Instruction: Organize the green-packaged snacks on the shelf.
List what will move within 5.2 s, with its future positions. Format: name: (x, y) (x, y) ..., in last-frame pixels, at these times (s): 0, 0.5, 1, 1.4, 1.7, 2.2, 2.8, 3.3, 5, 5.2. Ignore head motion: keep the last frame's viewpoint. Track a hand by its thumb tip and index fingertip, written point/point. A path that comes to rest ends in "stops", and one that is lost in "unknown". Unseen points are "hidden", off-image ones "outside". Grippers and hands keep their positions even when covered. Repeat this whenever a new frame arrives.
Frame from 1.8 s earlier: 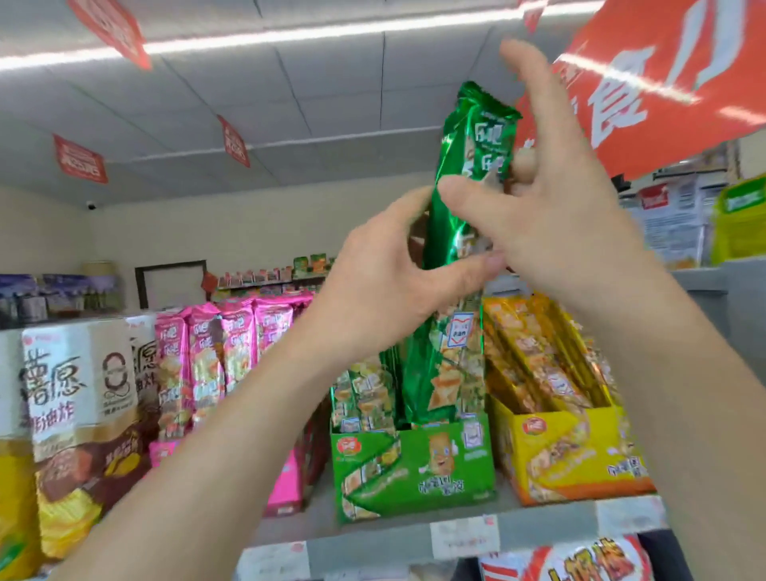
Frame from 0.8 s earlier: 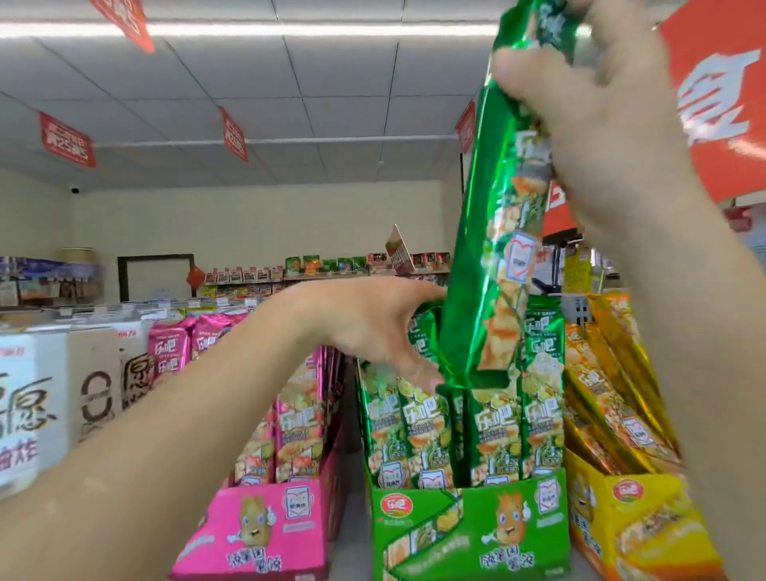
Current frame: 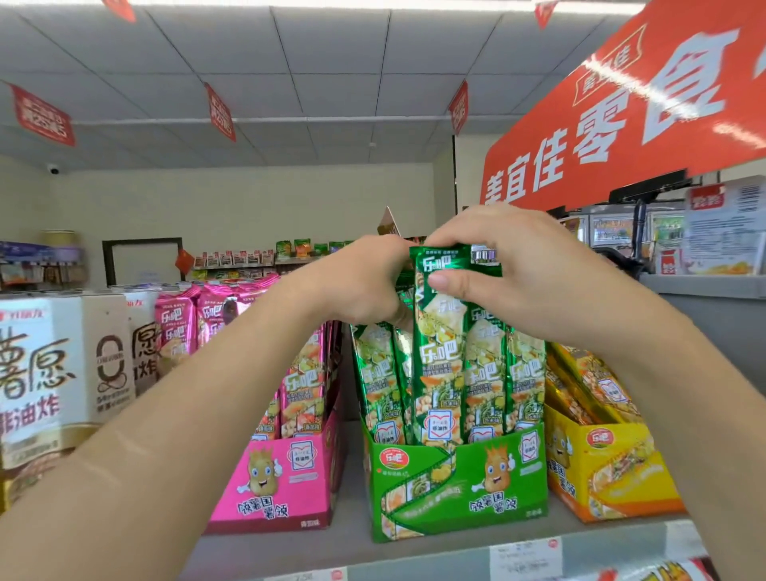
green foil snack pack: (439, 365) (433, 383) stops
green foil snack pack: hidden (404, 329) (412, 308) (373, 233) (365, 382) (383, 514) outside outside outside outside
left hand: (413, 321)/(420, 288) (393, 270)/(441, 237) (412, 258)/(419, 178) (369, 155)/(322, 49) (378, 221)/(355, 163) (375, 314)/(323, 309) (394, 518)/(400, 486) outside/(470, 575) (371, 569)/(385, 522) (352, 538)/(364, 514)
right hand: (423, 276)/(416, 263) (424, 319)/(397, 257) (435, 320)/(442, 279) (429, 286)/(433, 265) (424, 290)/(427, 244) unknown

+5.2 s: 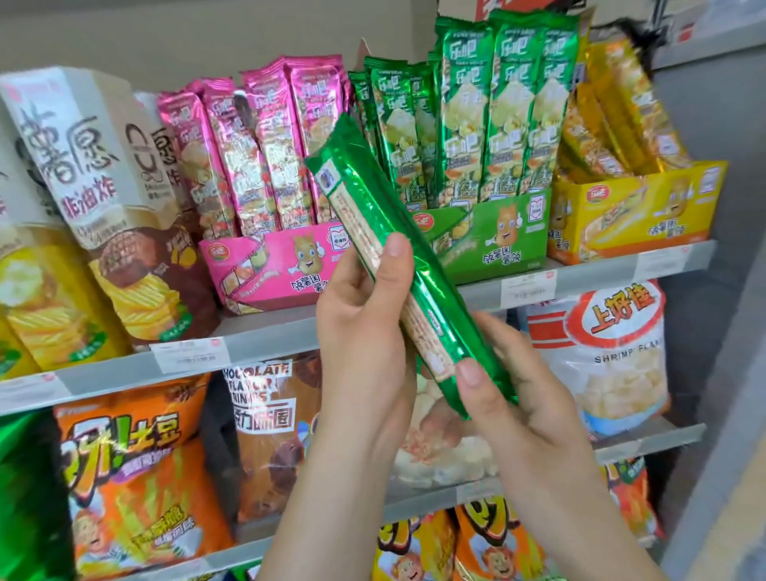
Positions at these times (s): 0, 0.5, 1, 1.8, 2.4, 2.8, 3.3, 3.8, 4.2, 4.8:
green foil snack pack: (409, 270) (417, 271) (425, 273) (434, 245) (437, 226) (417, 209) (482, 215) (581, 135) (577, 136) outside
green cardboard display box of snacks: (476, 240) (476, 240) (476, 240) (476, 240) (476, 240) (476, 240) (476, 240) (463, 246) (448, 233) (453, 231)

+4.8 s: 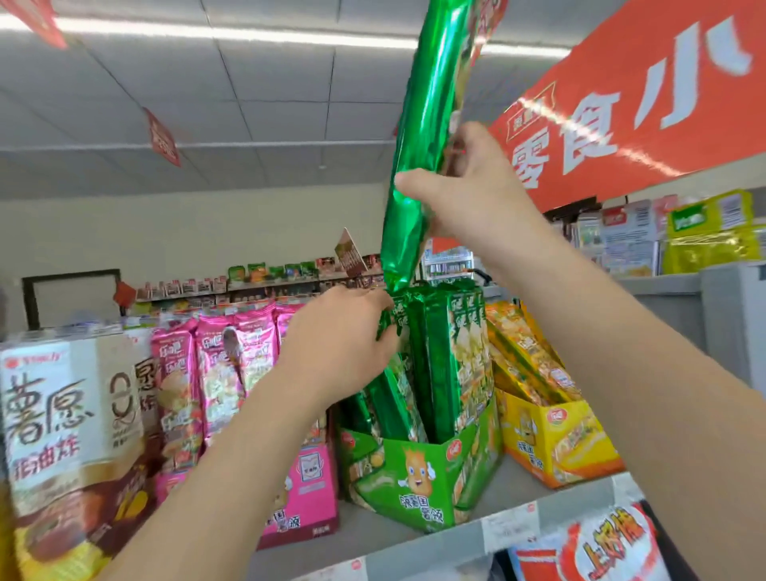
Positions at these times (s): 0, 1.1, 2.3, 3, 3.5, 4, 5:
green foil snack pack: (429, 126) (414, 336) (415, 388) (400, 386) stops
green foil snack pack: hidden hidden hidden (305, 237) (317, 467) (320, 539) outside
left hand: (394, 321)/(386, 310) (396, 320)/(393, 310) (371, 299)/(361, 303) (228, 121)/(218, 117) (236, 342)/(210, 345) (252, 428)/(266, 433) (196, 506)/(209, 489)
right hand: (392, 179)/(414, 152) (385, 292)/(378, 230) (393, 297)/(413, 315) (416, 276)/(398, 247) (353, 531)/(357, 424) outside/(358, 515) outside/(431, 566)

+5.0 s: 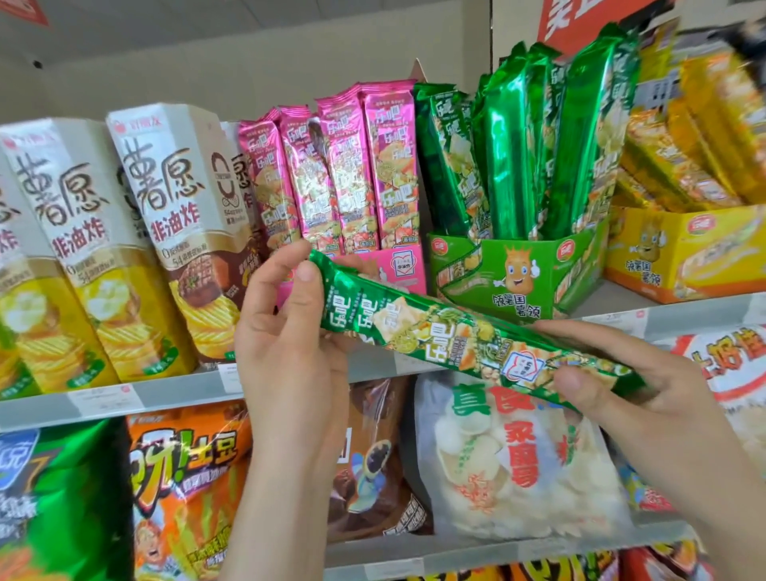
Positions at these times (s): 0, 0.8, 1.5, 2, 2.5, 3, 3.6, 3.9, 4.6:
green foil snack pack: (473, 335) (485, 371) (453, 415) (463, 425) (435, 442) (455, 429) (478, 401) (480, 408) (518, 395)
left hand: (310, 264)/(319, 252) (392, 366)/(416, 346) (462, 402)/(471, 365) (483, 437)/(491, 357) (419, 366)/(430, 308) (380, 330)/(421, 326) (424, 395)/(406, 377) (374, 366)/(385, 366) (476, 405)/(515, 355)
right hand: (554, 384)/(541, 331) (562, 380)/(566, 330) (547, 384)/(550, 322) (533, 366)/(532, 391) (489, 436)/(492, 330) (478, 453)/(444, 426) (560, 397)/(522, 380) (571, 417)/(539, 381) (620, 300)/(566, 291)

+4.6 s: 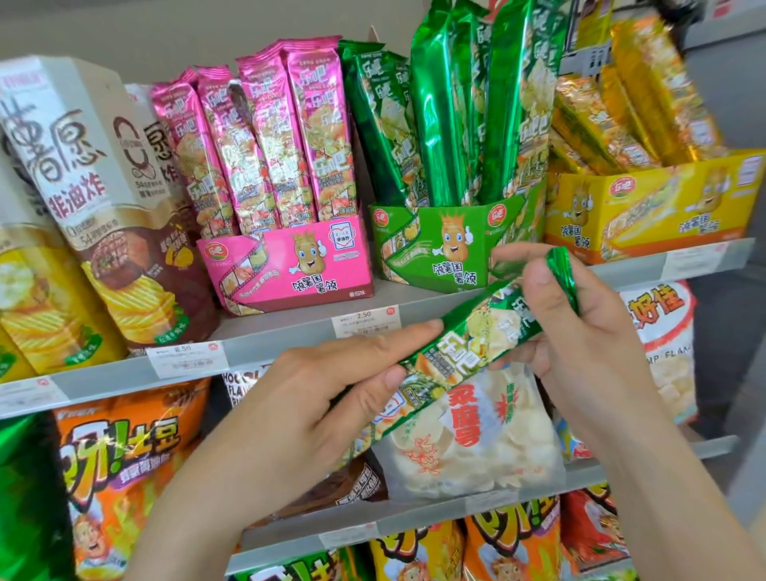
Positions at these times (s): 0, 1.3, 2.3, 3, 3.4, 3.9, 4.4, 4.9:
green foil snack pack: (445, 357) outside (405, 87) (401, 116) stops
green foil snack pack: hidden hidden hidden (383, 153) (387, 121) outside (327, 136) (333, 200)
left hand: (403, 369)/(441, 318) (453, 32)/(415, 36) (354, 63)/(371, 6) (394, 98)/(355, 68) (388, 60)/outside outside (172, 159)/(144, 149) (221, 173)/(236, 118)
right hand: (534, 257)/(493, 253) outside outside/(363, 19) (406, 54)/(421, 48) (408, 56)/(406, 8) (385, 43)/outside (443, 29)/outside (476, 164)/(451, 202)

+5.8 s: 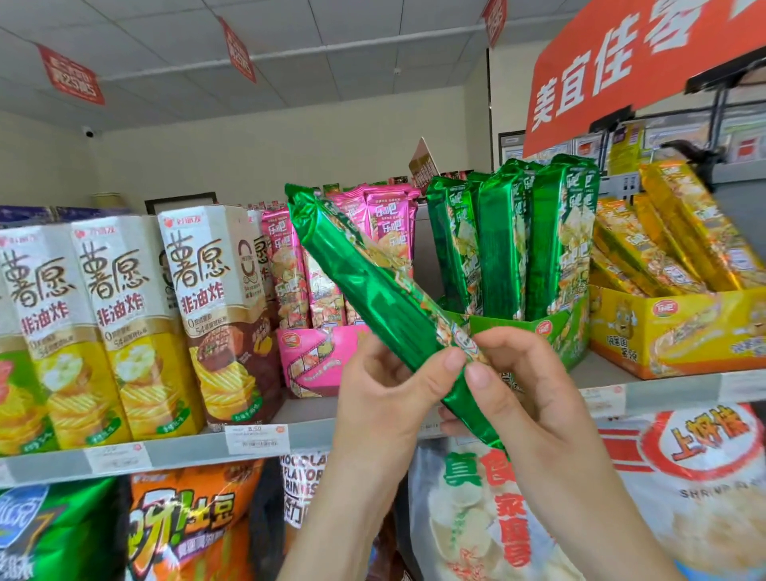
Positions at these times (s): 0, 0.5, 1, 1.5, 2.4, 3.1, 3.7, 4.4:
green foil snack pack: (401, 314) (405, 307) (420, 290) (407, 296) (416, 294) (428, 273) (433, 167) (354, 38)
left hand: (462, 361)/(447, 339) (428, 322)/(437, 310) (429, 314)/(435, 298) (462, 343)/(439, 313) (449, 345)/(434, 302) (397, 203)/(379, 170) outside outside
right hand: (470, 367)/(461, 343) (480, 377)/(460, 361) (487, 403)/(459, 362) (461, 408)/(471, 362) (494, 381)/(501, 390) (468, 396)/(512, 367) (514, 181)/(502, 218) (463, 203)/(444, 185)

